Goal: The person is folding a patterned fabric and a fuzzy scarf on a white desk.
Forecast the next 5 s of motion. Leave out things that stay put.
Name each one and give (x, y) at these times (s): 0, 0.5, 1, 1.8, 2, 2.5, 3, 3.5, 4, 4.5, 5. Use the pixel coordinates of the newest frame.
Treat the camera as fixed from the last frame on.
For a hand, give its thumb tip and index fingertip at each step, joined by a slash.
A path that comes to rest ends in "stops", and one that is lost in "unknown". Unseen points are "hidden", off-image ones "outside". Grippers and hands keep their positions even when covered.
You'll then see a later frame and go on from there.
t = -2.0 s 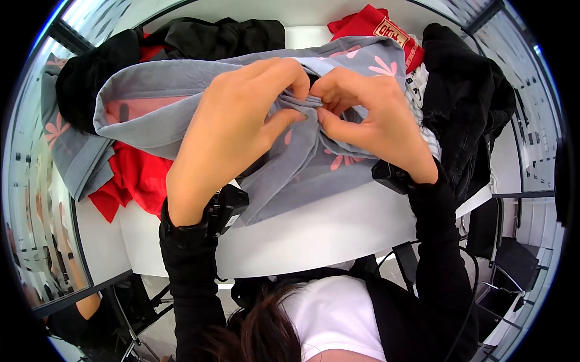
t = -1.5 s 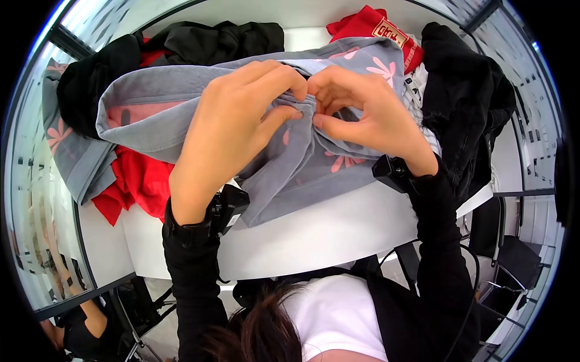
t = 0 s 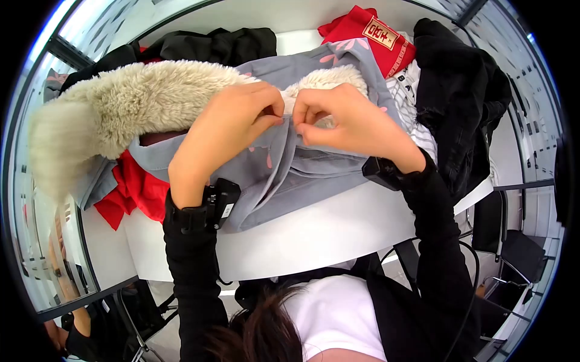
gray fabric with pink leaf pattern: (283, 158) (281, 159) (289, 150) (286, 131) (273, 135) (270, 126) (274, 121) (274, 130) stops
beige fuzzy scarf: (150, 100) (150, 100) (152, 127) (488, 52) stops
left hand: (272, 120)/(273, 110) (279, 133)/(280, 118) (261, 153)/(267, 140) (266, 167)/(272, 151) (237, 155)/(247, 136) (231, 148)/(239, 124) (256, 149)/(258, 133) (262, 139)/(256, 124) (264, 140)/(256, 126) (263, 136)/(256, 127) (258, 128)/(258, 114)
right hand: (303, 129)/(305, 121) (301, 180)/(302, 160) (241, 110)/(198, 87) (414, 74)/(409, 53) (291, 173)/(290, 148) (274, 171)/(273, 146) (286, 131)/(286, 115) (285, 130)/(288, 111) (289, 133)/(280, 118) (282, 138)/(282, 121) (281, 134)/(286, 116)

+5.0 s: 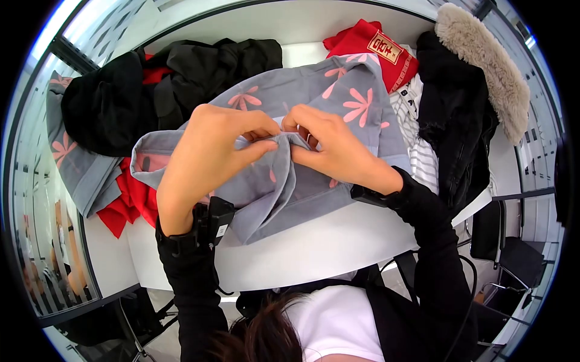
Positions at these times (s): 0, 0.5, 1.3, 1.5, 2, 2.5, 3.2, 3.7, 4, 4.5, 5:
gray fabric with pink leaf pattern: (283, 152) (292, 152) (284, 154) (283, 154) (286, 152) (285, 152) (283, 167) (290, 172) (293, 147) (316, 163) (304, 165)
left hand: (268, 147)/(268, 133) (273, 139)/(282, 125) (267, 139)/(275, 119) (264, 138)/(274, 119) (270, 140)/(274, 122) (274, 138)/(277, 114) (289, 148)/(284, 136) (293, 149)/(291, 131) (249, 128)/(237, 116) (211, 182)/(221, 167) (232, 228)/(223, 171)
right hand: (289, 152)/(294, 134) (301, 147)/(298, 130) (300, 149)/(288, 134) (295, 136)/(283, 128) (300, 132)/(297, 128) (300, 139)/(298, 132) (291, 160)/(303, 140) (298, 160)/(301, 142) (352, 124)/(359, 103) (442, 106)/(441, 86) (394, 227)/(385, 213)

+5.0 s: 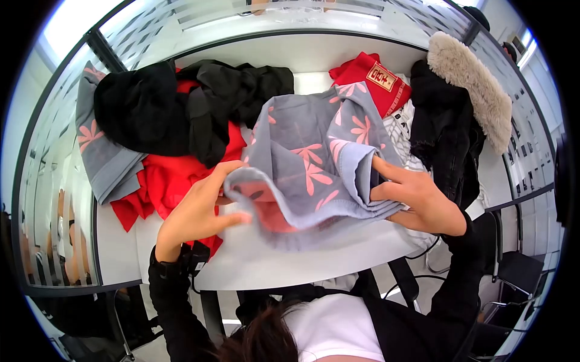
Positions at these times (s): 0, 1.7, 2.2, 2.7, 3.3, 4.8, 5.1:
gray fabric with pink leaf pattern: (313, 163) hidden (294, 158) (298, 160) (306, 158) hidden hidden

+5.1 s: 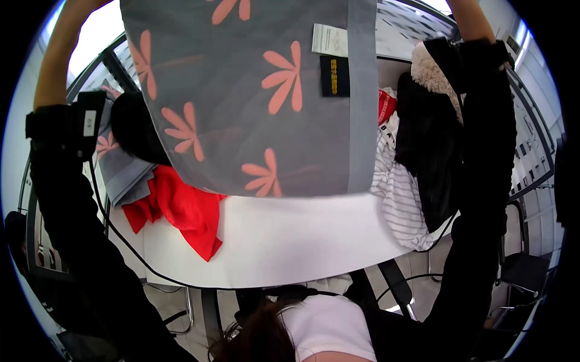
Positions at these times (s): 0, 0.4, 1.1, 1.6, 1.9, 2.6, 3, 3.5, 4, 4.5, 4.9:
gray fabric with pink leaf pattern: hidden (273, 158) (295, 232) (300, 202) (299, 201) (301, 203) (303, 199) (286, 204) (288, 199) (287, 191) (291, 206)

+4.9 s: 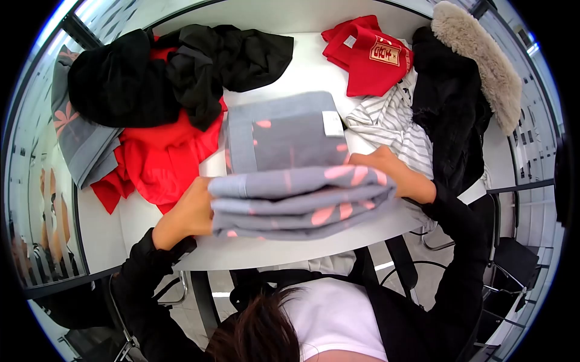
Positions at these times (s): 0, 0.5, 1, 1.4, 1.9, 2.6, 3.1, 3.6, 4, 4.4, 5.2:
gray fabric with pink leaf pattern: (292, 172) (287, 156) (287, 154) (288, 141) (287, 136) (292, 131) (293, 134) (288, 151) (266, 144) (121, 218) hidden
left hand: (240, 222)/(247, 191) (235, 149)/(246, 142) (260, 170)/(273, 137) (273, 165)/(288, 123) (264, 150)/(276, 115) (265, 142)/(272, 107) (283, 127)/(272, 112) (281, 140)/(271, 126) (250, 139)/(250, 130) (110, 265)/(116, 251) (93, 275)/(87, 267)
right hand: (353, 193)/(344, 172) (332, 141)/(349, 157) (329, 134)/(348, 154) (323, 147)/(315, 111) (331, 133)/(311, 104) (336, 124)/(320, 91) (340, 124)/(323, 90) (341, 125)/(323, 96) (341, 124)/(329, 105) (341, 128)/(328, 107) (340, 126)/(326, 112)

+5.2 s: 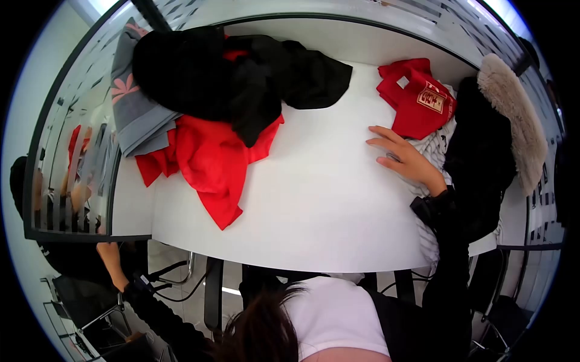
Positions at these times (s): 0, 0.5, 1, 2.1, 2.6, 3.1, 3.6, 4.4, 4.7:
beige fuzzy scarf: (518, 113) (518, 113) (512, 103) (322, 99) (362, 120) (381, 100) (343, 103) (361, 117) (354, 121)
small plain red cloth: hidden hidden hidden hidden hidden (376, 175) (396, 139) (494, 128) (494, 128)
left hand: (110, 236)/(106, 227) (138, 218)/(138, 206) (312, 121)/(323, 125) (308, 121)/(301, 69) (310, 165)/(311, 133) (316, 205)/(333, 175) (312, 211)/(338, 187) (316, 151)/(321, 121) (311, 146)/(317, 120)
right hand: (380, 160)/(371, 145) (450, 115)/(459, 104) (509, 117)/(522, 100) (467, 37)/(446, 26) (409, 106)/(419, 84) (389, 185)/(382, 161) (426, 137)/(426, 118) (358, 168)/(352, 137) (349, 179)/(350, 154)

